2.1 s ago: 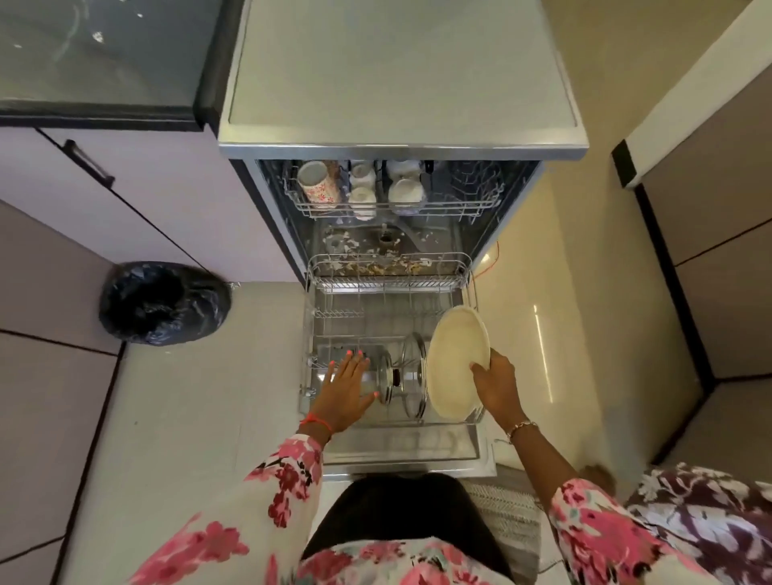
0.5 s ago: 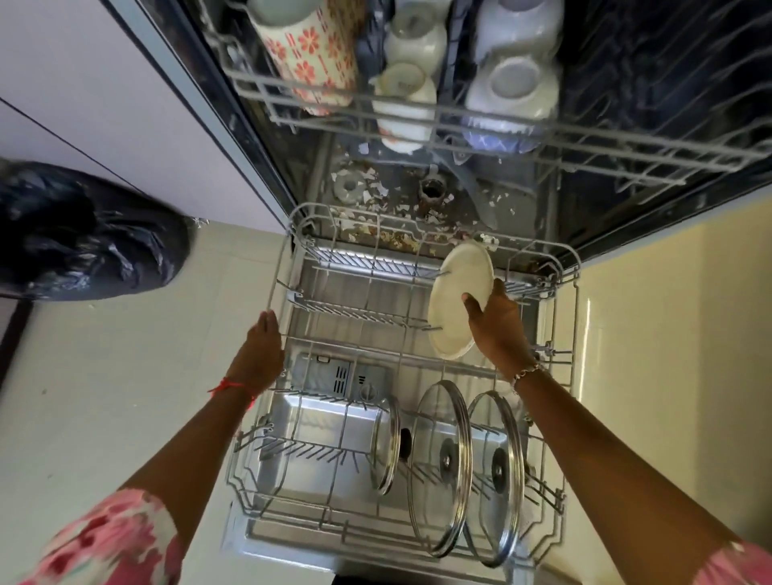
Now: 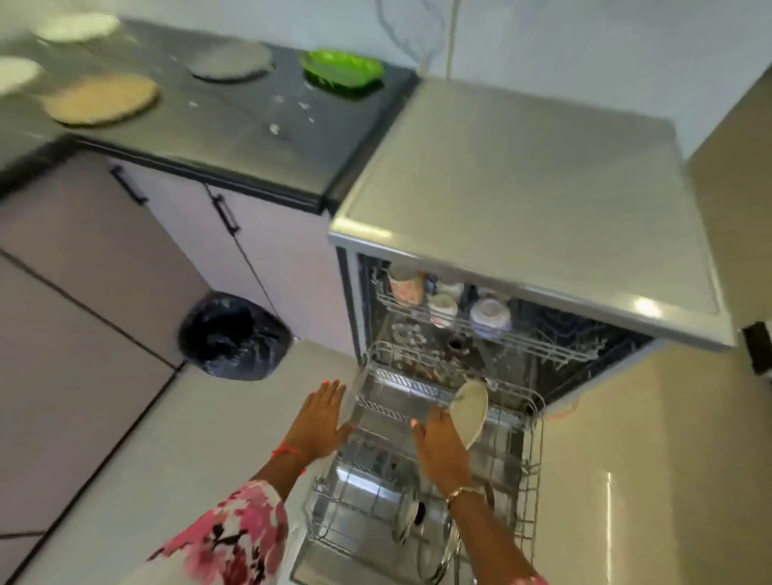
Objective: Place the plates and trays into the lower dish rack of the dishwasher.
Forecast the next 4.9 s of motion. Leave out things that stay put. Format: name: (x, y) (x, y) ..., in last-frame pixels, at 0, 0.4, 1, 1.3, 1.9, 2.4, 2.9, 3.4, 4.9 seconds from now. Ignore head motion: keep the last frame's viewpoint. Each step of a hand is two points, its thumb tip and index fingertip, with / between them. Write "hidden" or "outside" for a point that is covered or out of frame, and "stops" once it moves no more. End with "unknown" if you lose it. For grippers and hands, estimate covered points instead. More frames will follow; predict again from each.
tan speckled plate: (101, 99) (101, 99) (101, 99) (101, 99) (98, 98) (114, 107) (87, 107) (98, 177) outside
left hand: (355, 417)/(339, 381) (187, 415)/(184, 407) outside outside (8, 115)/(19, 113) (26, 126)/(20, 112) (4, 124)/(14, 121) outside/(9, 187) outside
right hand: (414, 419)/(431, 411) (211, 393)/(280, 362) (29, 276)/(70, 247) (49, 179)/(80, 156) (108, 101)/(137, 94) (142, 97)/(157, 105) (88, 104)/(107, 103) (107, 183)/(120, 180) outside

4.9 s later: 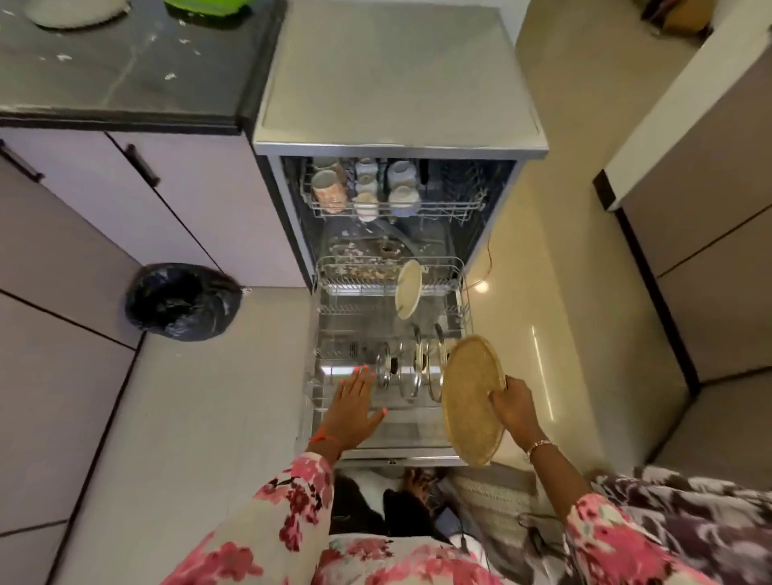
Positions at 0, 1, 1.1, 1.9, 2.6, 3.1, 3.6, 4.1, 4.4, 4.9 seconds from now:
tan speckled plate: (473, 400) (452, 281) (445, 280) (428, 284) stops
left hand: (387, 407)/(371, 366) (388, 390)/(395, 382) (386, 406)/(393, 399) (392, 399)/(394, 403) (384, 332)/(379, 335) (213, 320)/(203, 319) outside outside outside outside
right hand: (487, 388)/(482, 396) (465, 275)/(463, 276) (457, 273)/(454, 276) (432, 277)/(433, 274) (418, 280)/(421, 285) (252, 285)/(268, 258) (41, 237)/(55, 206) outside outside outside

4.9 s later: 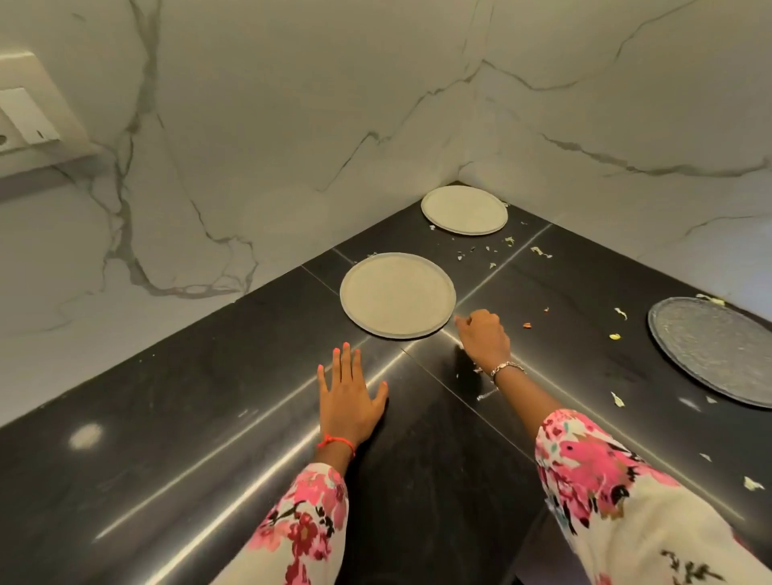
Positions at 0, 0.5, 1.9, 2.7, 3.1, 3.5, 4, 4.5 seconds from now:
off-white round plate: (398, 296) (403, 296) outside hidden hidden hidden hidden hidden
left hand: (383, 381)/(355, 347) (385, 379)/(356, 344) outside unknown
right hand: (457, 315)/(467, 333) (445, 307)/(452, 315) outside unknown

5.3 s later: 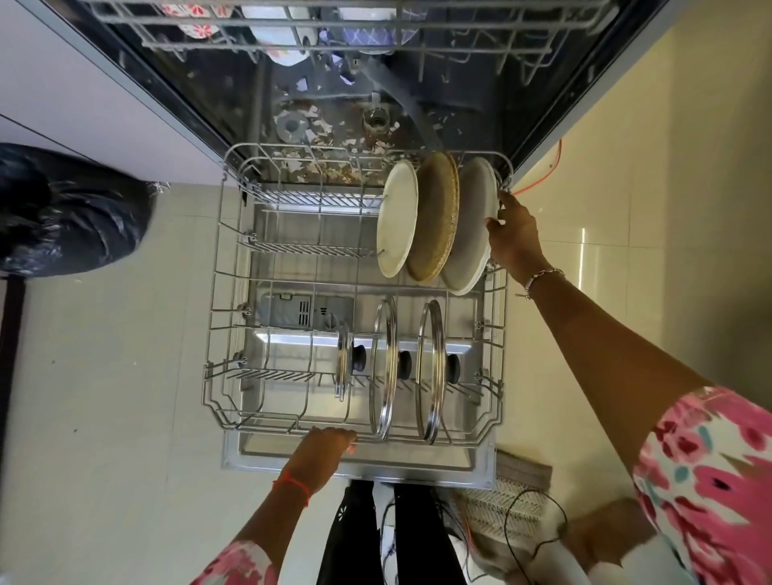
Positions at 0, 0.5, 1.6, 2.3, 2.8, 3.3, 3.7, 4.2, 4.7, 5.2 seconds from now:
left hand: (340, 443)/(355, 435) (355, 443)/(353, 429) outside outside unknown
right hand: (491, 218)/(495, 190) (487, 252)/(503, 225) outside unknown

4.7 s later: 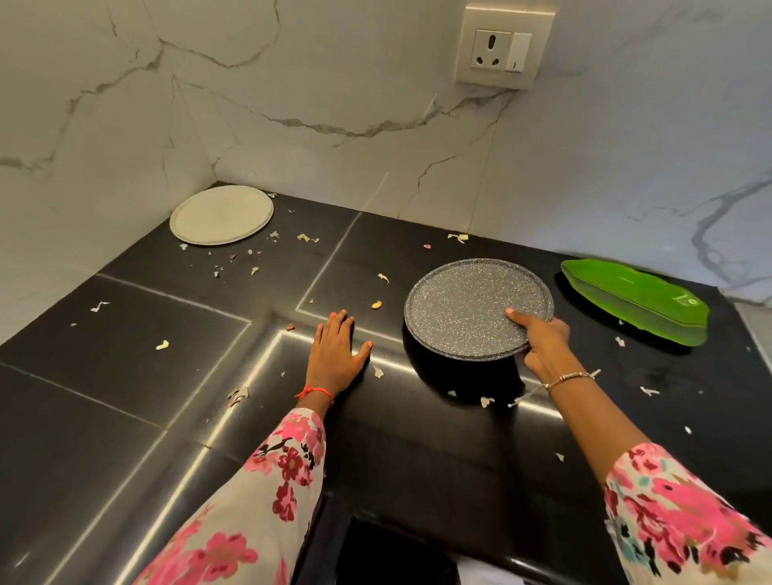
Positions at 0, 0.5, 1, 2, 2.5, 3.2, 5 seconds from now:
grey speckled plate: (478, 309) (516, 421) outside hidden hidden outside outside
left hand: (368, 340)/(350, 316) (374, 479)/(346, 419) outside unknown
right hand: (501, 313)/(511, 311) (547, 435)/(567, 429) outside unknown

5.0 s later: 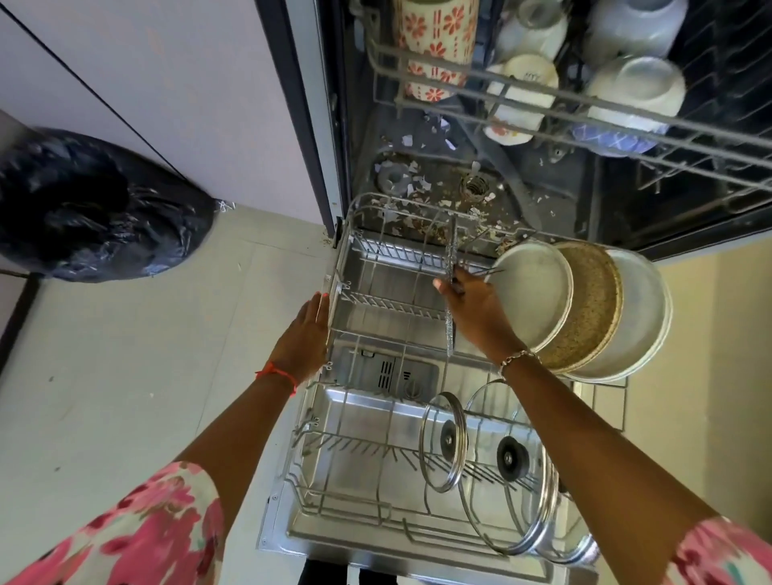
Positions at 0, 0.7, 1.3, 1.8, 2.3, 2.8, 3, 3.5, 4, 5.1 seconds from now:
grey speckled plate: (451, 285) (451, 307) stops

